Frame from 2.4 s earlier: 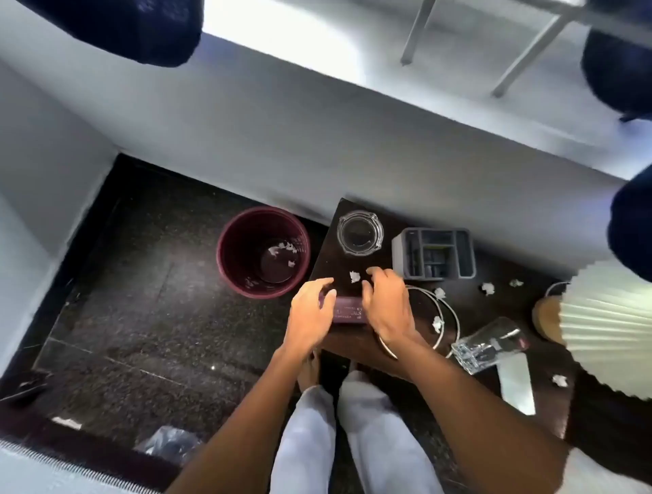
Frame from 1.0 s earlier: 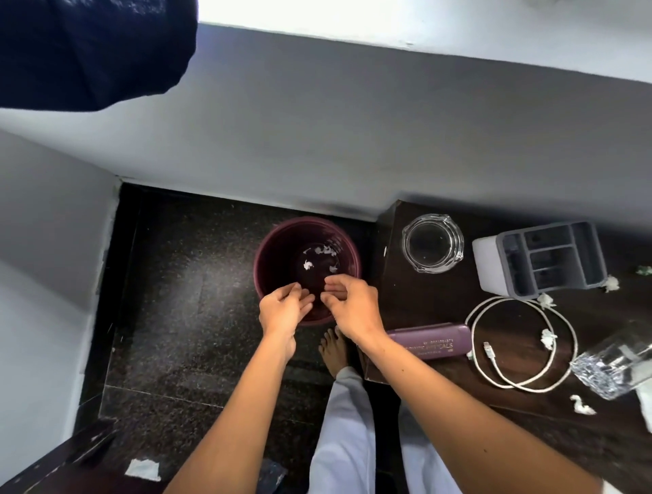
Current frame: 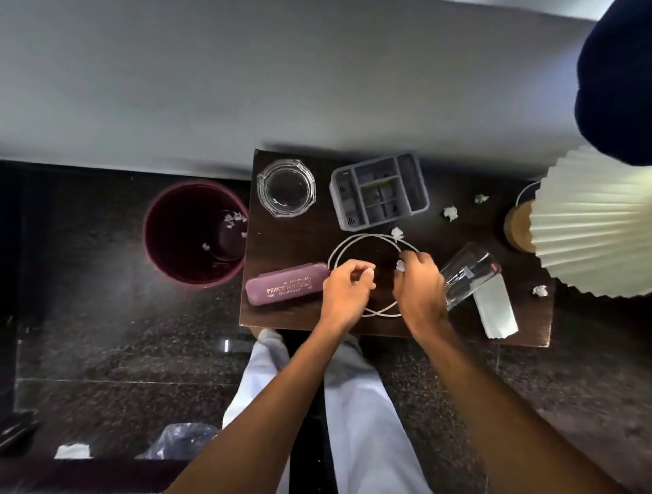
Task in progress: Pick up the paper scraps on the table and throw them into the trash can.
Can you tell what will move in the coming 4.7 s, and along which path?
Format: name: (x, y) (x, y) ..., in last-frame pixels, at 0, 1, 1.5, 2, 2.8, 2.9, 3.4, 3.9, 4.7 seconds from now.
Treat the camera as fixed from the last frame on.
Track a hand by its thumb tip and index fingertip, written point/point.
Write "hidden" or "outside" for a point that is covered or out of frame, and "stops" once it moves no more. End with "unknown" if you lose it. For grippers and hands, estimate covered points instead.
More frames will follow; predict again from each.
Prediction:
crumpled white paper scrap: (400, 266) (302, 260) (206, 243) hidden hidden hidden hidden hidden hidden
crumpled white paper scrap: (397, 233) (397, 233) (397, 233) (397, 233) (397, 233) (397, 233) (399, 236) (331, 258) (195, 240)
left hand: (369, 271)/(377, 270) (294, 266)/(301, 257) (198, 248)/(198, 242) (186, 242)/(191, 239) (359, 252)/(368, 247) (361, 251)/(370, 246) (356, 263)/(364, 259) (323, 256)/(329, 251) (190, 242)/(189, 235)
right hand: (401, 269)/(403, 258) (303, 263)/(303, 254) (222, 241)/(211, 233) (264, 248)/(256, 240) (396, 244)/(410, 234) (393, 242)/(407, 233) (399, 236)/(404, 238) (330, 265)/(331, 258) (233, 252)/(234, 236)

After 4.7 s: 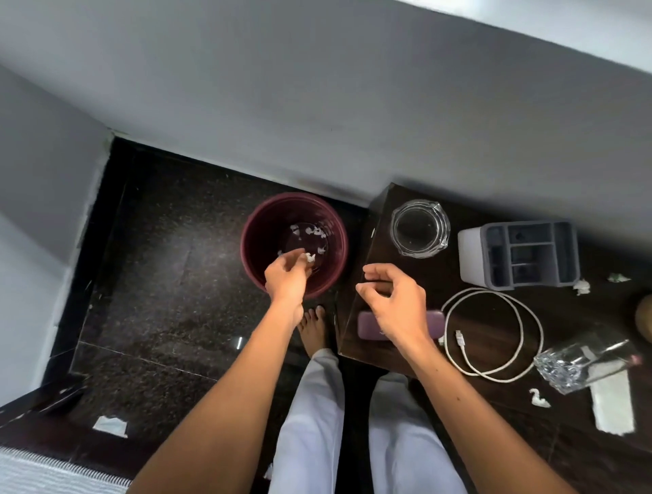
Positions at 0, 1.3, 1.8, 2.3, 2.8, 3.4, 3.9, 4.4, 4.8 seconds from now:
crumpled white paper scrap: (582, 287) (584, 288) (566, 287) (513, 321) (414, 287) (318, 254) (310, 234) hidden hidden
left hand: (304, 258)/(306, 252) (535, 325)/(551, 325) (506, 321)/(519, 317) (490, 312)/(491, 311) (416, 295)/(413, 287) (312, 253)/(311, 253) (299, 243)/(300, 245) (441, 305)/(451, 308) (505, 356)/(515, 360)
right hand: (362, 284)/(364, 267) (593, 298)/(597, 287) (576, 289)/(573, 289) (525, 328)/(523, 317) (417, 303)/(415, 286) (367, 274)/(364, 261) (388, 280)/(383, 272) (473, 335)/(469, 326) (540, 414)/(548, 401)

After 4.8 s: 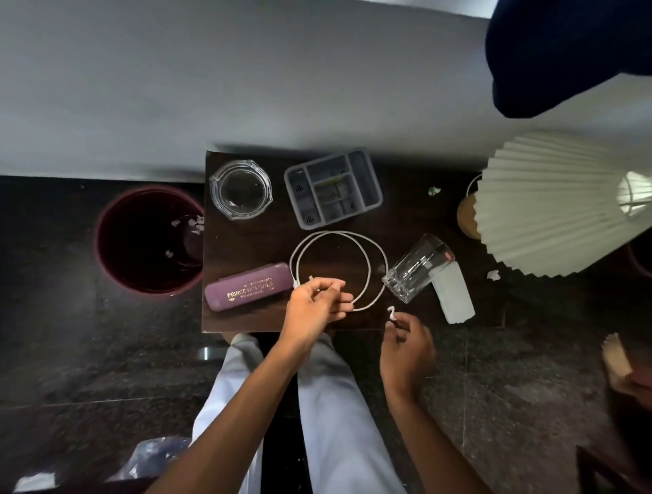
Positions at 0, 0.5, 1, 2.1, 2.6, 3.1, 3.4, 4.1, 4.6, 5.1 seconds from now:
twisted white paper scrap: (391, 313) (391, 316) (324, 306) (162, 251) hidden hidden hidden hidden hidden hidden
green and white paper scrap: (434, 190) (434, 190) (434, 190) (434, 190) (434, 190) (434, 190) (434, 190) (374, 228) (315, 264) (241, 266)
left hand: (336, 286)/(345, 286) (331, 296)/(339, 298) (317, 300)/(322, 295) (152, 249)/(147, 250) (163, 249)/(165, 246) (292, 266)/(301, 262) (315, 266)/(323, 263) (289, 252)/(302, 247) (284, 257)/(294, 250) (235, 269)/(239, 262)
right hand: (389, 326)/(394, 313) (388, 320)/(389, 310) (323, 313)/(326, 302) (190, 276)/(190, 257) (216, 271)/(220, 255) (352, 260)/(351, 252) (417, 216)/(423, 206) (423, 189)/(419, 186) (318, 264)/(316, 255) (240, 277)/(242, 260)

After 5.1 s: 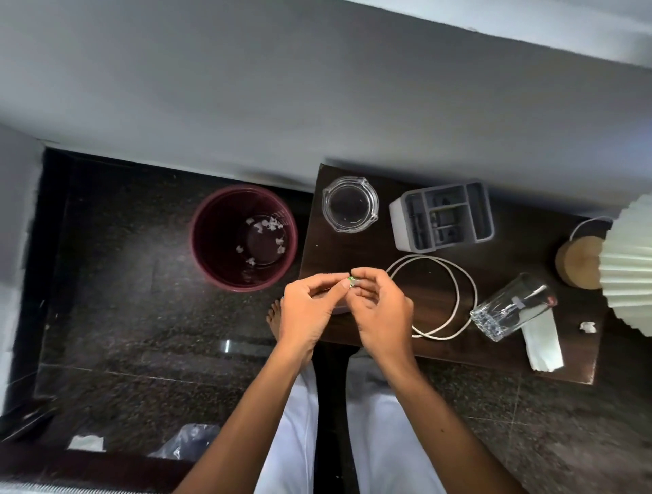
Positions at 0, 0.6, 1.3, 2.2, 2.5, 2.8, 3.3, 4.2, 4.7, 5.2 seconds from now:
green and white paper scrap: (352, 280) (259, 243) hidden hidden hidden hidden hidden hidden hidden hidden
crumpled white paper scrap: (588, 327) (588, 327) (588, 327) (588, 327) (589, 328) (583, 329) (508, 313) (341, 279) (263, 253) (244, 243)
left hand: (347, 282)/(351, 276) (256, 244)/(255, 246) (293, 264)/(302, 263) (461, 330)/(472, 330) (469, 323)/(476, 321) (471, 310)/(476, 308) (459, 310)/(463, 308) (339, 280)/(340, 274) (257, 253)/(258, 249) (239, 245)/(242, 241)
right hand: (350, 290)/(353, 274) (320, 284)/(323, 267) (339, 286)/(339, 271) (590, 348)/(592, 340) (590, 337)/(593, 328) (587, 334)/(577, 325) (540, 336)/(537, 330) (356, 289)/(363, 266) (321, 280)/(328, 261) (321, 276)/(325, 261)

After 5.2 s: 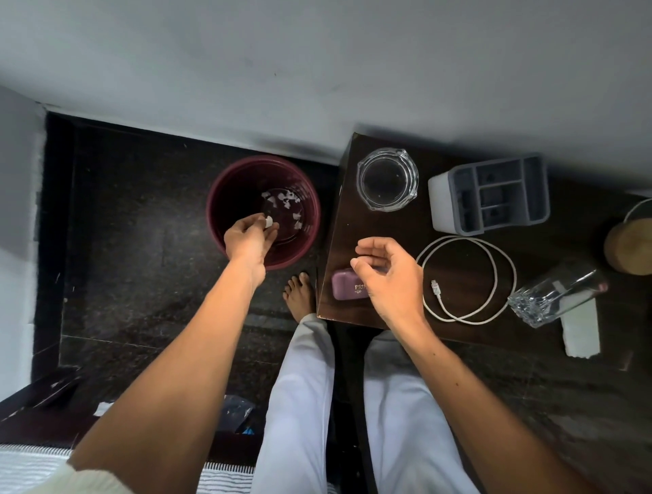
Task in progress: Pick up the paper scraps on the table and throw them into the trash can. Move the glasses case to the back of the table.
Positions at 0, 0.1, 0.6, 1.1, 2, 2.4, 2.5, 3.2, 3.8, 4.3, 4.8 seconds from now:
purple glasses case: (357, 283) (357, 283) (357, 283) (357, 283) (369, 278) (367, 274) (367, 274) (510, 278) (564, 250) (567, 233) (576, 217)
left hand: (263, 223)/(266, 218) (260, 225)/(262, 219) (276, 231)/(276, 222) (431, 247)/(442, 239) (375, 288)/(362, 272) (344, 275)/(331, 269) (345, 272)/(331, 266) (482, 284)/(470, 277) (528, 250)/(505, 243) (535, 248)/(505, 230) (558, 252)/(533, 207)
right hand: (357, 259)/(360, 243) (356, 258)/(359, 243) (376, 276)/(377, 260) (499, 273)/(498, 262) (508, 336)/(507, 328) (421, 300)/(426, 271) (417, 301)/(424, 270) (574, 274)/(574, 272) (627, 253)/(621, 260) (627, 235)/(621, 248) (626, 220)/(626, 223)

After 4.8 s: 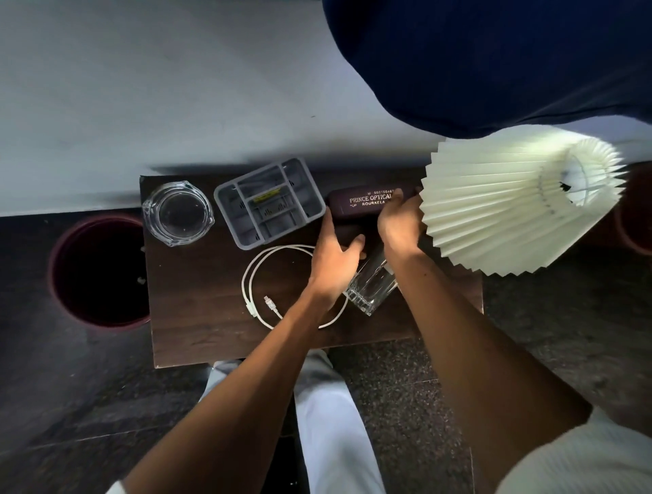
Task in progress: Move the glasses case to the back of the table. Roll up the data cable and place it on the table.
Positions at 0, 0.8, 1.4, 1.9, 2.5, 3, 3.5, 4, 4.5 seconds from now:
white data cable: (291, 287) (291, 287) (291, 287) (291, 287) (291, 287) (297, 286) (289, 296) (281, 308) (260, 345)
left hand: (360, 238)/(331, 202) (358, 236)/(325, 189) (346, 249)/(330, 201) (350, 249)/(331, 199) (313, 294)/(328, 267) (209, 354)/(219, 344) (232, 334)/(240, 324) (250, 369)/(254, 374) outside/(211, 425)
right hand: (403, 193)/(416, 195) (396, 187)/(414, 188) (375, 194)/(410, 185) (370, 211)/(400, 191) (334, 242)/(352, 212) (275, 321)/(282, 312) (273, 353)/(275, 353) (254, 378)/(254, 379) (264, 364)/(271, 359)

